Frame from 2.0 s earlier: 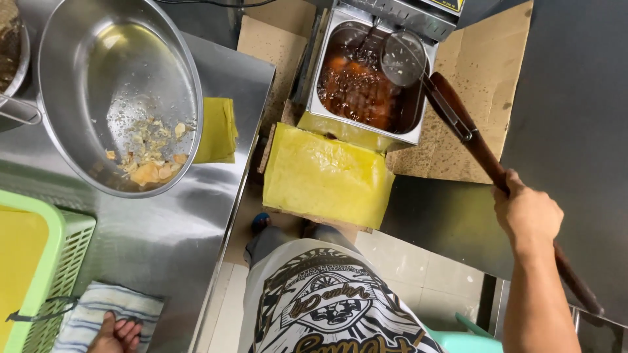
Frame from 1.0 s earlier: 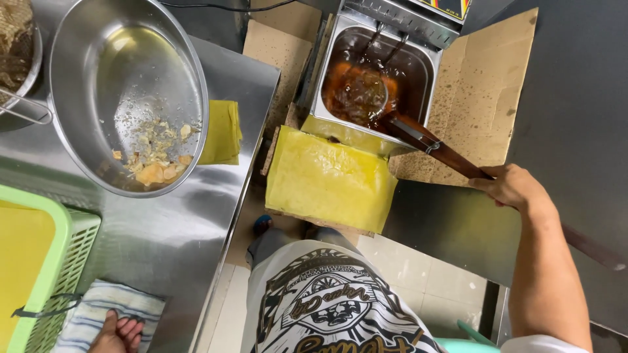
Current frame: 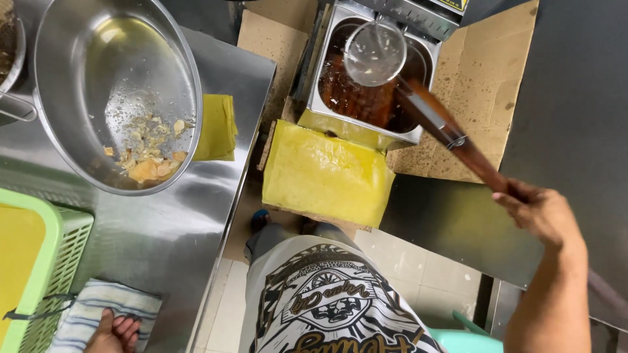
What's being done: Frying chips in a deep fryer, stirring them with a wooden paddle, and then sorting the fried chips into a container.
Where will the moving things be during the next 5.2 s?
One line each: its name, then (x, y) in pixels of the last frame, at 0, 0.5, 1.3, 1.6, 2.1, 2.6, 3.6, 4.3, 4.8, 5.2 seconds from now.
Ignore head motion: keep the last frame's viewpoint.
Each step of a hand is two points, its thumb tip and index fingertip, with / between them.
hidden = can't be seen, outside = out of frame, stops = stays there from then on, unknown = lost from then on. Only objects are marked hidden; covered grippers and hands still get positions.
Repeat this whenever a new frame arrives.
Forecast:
mesh skimmer with long wooden paddle handle: (459, 145) (472, 136) (427, 151) (425, 167) (452, 172) (431, 141) (458, 155) (447, 150) (416, 164) (402, 188)
right hand: (497, 198)/(501, 184) (510, 165)/(513, 158) (469, 194)/(465, 183) (453, 221)/(449, 209) (463, 230)/(471, 220) (451, 179)/(458, 176) (484, 209)/(495, 193) (482, 184)/(488, 182) (444, 211)/(444, 217) (406, 238)/(413, 246)

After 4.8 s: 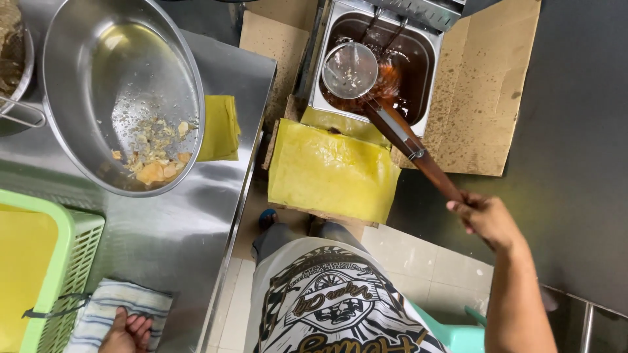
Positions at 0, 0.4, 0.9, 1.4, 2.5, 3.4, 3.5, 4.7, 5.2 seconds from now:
mesh skimmer with long wooden paddle handle: (419, 157) (407, 182) (401, 183) (350, 171) (331, 148) (442, 168) (435, 170) (188, 173) (190, 183)
left hand: (119, 301)/(135, 314) (120, 299)/(135, 313) (123, 302)/(138, 311) (120, 305)/(137, 314) (207, 255)/(213, 263) (254, 235)/(256, 238) (238, 241)/(241, 242) (134, 298)/(153, 305) (159, 328)/(160, 321)
right hand: (450, 204)/(450, 210) (412, 232)/(420, 241) (408, 233)/(412, 244) (387, 218)/(395, 230) (359, 204)/(357, 206) (438, 222)/(441, 209) (431, 221)/(428, 215) (251, 217)/(245, 205) (280, 244)/(277, 252)

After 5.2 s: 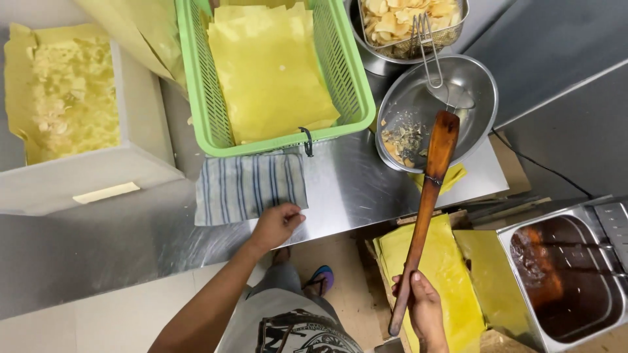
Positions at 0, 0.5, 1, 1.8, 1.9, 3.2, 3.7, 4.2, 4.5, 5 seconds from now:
mesh skimmer with long wooden paddle handle: (433, 182) (424, 172) stops
wire fryer basket: (412, 22) (412, 22) (412, 22) outside outside (317, 10) outside (285, 17) (289, 26) outside
batch of fried chips: (409, 18) (409, 18) (409, 18) outside outside (275, 76) (264, 76) stops
left hand: (303, 217)/(301, 214) (251, 149)/(248, 134) (249, 148)/(243, 131) (253, 153)/(243, 139) (251, 154)/(242, 139) (250, 151)/(244, 135) (252, 151)/(246, 137) (251, 149)/(242, 138) (251, 149)/(241, 137) (252, 148)/(245, 133)
right hand: (415, 274)/(400, 275) (423, 240)/(429, 235) (425, 93)/(434, 88) (409, 24)/(407, 31) (407, 20)/(407, 24) (308, 112)/(315, 114) (296, 77)/(299, 67) (330, 112)/(323, 89) (325, 128)/(316, 114) (391, 23)/(384, 32)

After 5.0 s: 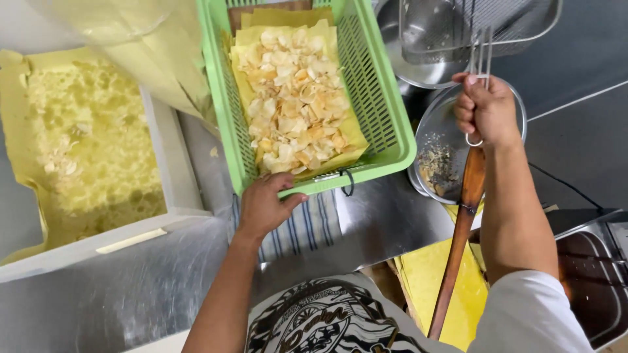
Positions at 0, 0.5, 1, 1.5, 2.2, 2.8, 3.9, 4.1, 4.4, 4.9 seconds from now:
mesh skimmer with long wooden paddle handle: (467, 210) (467, 210) (467, 210) (467, 210) (487, 215) (469, 224) (379, 173) (363, 182) (368, 166) (454, 186)
wire fryer basket: (478, 22) (602, 47) outside outside (572, 297) stops
right hand: (468, 76)/(456, 82) (560, 109)/(543, 117) outside outside (465, 244)/(487, 228) (467, 274)/(463, 253) (386, 225)/(387, 190) (381, 226)/(379, 194) (382, 213)/(380, 183) (497, 231)/(478, 192)

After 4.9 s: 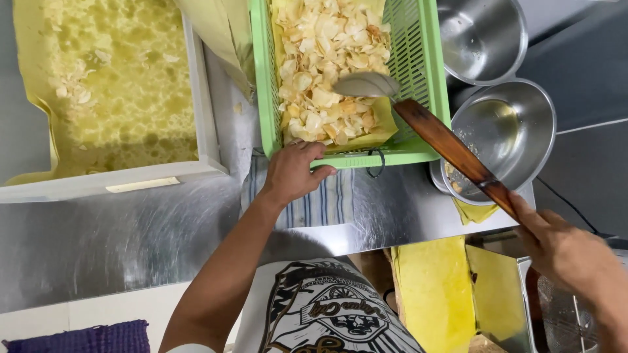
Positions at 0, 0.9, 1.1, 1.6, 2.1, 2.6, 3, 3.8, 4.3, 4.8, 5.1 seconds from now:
mesh skimmer with long wooden paddle handle: (488, 183) (484, 190) (526, 198) (490, 203) (480, 215) (502, 239) (498, 212) (499, 243) (494, 217) (471, 170) (481, 117)
left hand: (335, 170)/(325, 155) (334, 171)/(323, 156) (335, 171)/(325, 155) (335, 171)/(324, 154) (336, 170)/(324, 153) (336, 170)/(324, 153) (336, 169)/(324, 151) (336, 170)/(324, 151) (336, 170)/(324, 152) (333, 161)/(324, 146) (332, 145)/(324, 138)
right hand: (521, 235)/(511, 194) (529, 232)/(514, 202) (570, 248)/(564, 209) (533, 247)/(524, 214) (506, 269)/(506, 240) (539, 291)/(540, 254) (519, 271)/(531, 232) (531, 301)/(536, 262) (487, 265)/(504, 241) (460, 202)/(482, 186) (480, 175)/(499, 162)

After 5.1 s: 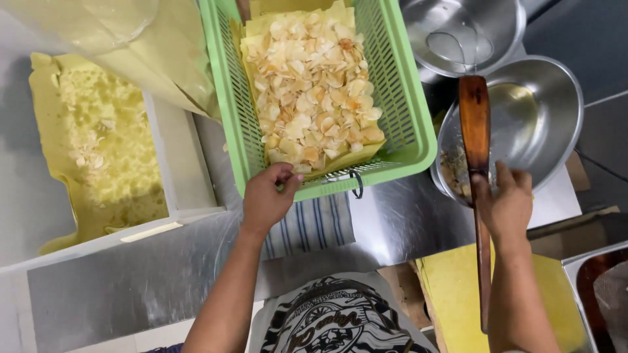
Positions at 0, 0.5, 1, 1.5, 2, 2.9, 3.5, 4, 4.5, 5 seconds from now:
right hand: (478, 179)/(499, 161) (369, 39)/(363, 38) (340, 46)/(345, 30) (340, 44)/(342, 47) (349, 54)/(344, 58) (461, 160)/(463, 150) (337, 140)/(325, 125) (368, 156)/(363, 155) (357, 158)/(360, 160) (332, 132)/(326, 125)

